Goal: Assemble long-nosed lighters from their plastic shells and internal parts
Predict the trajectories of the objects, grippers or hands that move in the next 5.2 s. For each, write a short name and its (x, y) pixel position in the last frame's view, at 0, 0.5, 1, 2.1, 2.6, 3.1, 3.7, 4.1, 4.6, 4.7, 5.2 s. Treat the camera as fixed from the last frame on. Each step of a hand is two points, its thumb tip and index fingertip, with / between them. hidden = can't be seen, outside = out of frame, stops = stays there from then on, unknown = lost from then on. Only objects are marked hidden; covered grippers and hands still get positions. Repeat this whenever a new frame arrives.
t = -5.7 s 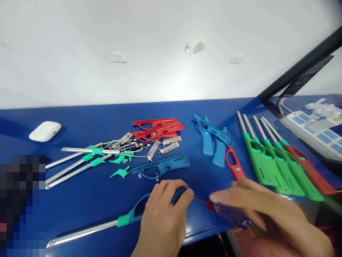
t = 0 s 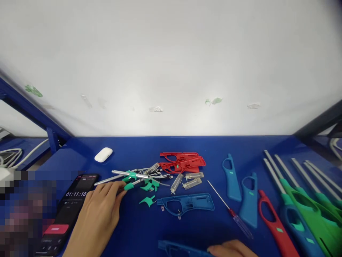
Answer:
metal nozzle tube with green collar and wires: (124, 188) (130, 216) (137, 254) (140, 250) (139, 249) (138, 250) (140, 249) (139, 252) stops

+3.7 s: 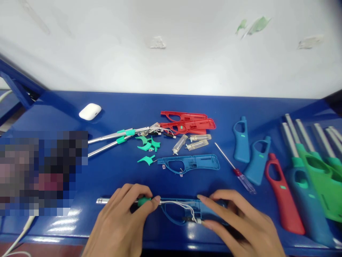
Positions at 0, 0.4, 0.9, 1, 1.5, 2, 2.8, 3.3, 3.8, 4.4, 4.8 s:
blue lighter shell half: (194, 210) (194, 209) (194, 209) (193, 209) (194, 210) (194, 210) (194, 209) (194, 207) (194, 205) (192, 204) (192, 201)
metal nozzle tube with green collar and wires: (138, 202) (138, 203) (137, 203) (137, 202) (136, 202) (137, 202) (139, 200) (136, 201) (135, 206) stops
green plastic trigger: (147, 159) (147, 159) (147, 159) (147, 159) (147, 159) (147, 159) (156, 183) (181, 214) (183, 213) stops
left hand: (142, 204)/(161, 199) (144, 208)/(150, 204) (144, 207)/(144, 217) (145, 207)/(145, 215) (140, 209)/(152, 202) (156, 200)/(169, 192) (142, 185)/(151, 178) (153, 216)/(174, 207) (151, 209)/(179, 205) (157, 202)/(179, 204) (158, 204)/(180, 204)
right hand: (210, 219)/(200, 200) (209, 218)/(201, 199) (209, 217)/(201, 198) (208, 217)/(200, 198) (210, 227)/(208, 206) (211, 218)/(200, 214) (208, 217)/(200, 214) (210, 215)/(200, 214) (214, 215)/(201, 214) (212, 212)/(200, 213) (209, 211)/(199, 214)

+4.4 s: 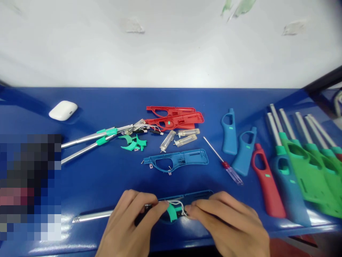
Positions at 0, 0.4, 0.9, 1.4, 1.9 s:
left hand: (145, 205)/(168, 204) (146, 207)/(169, 204) (144, 210)/(163, 202) (146, 209)/(166, 202) (166, 216)/(170, 210)

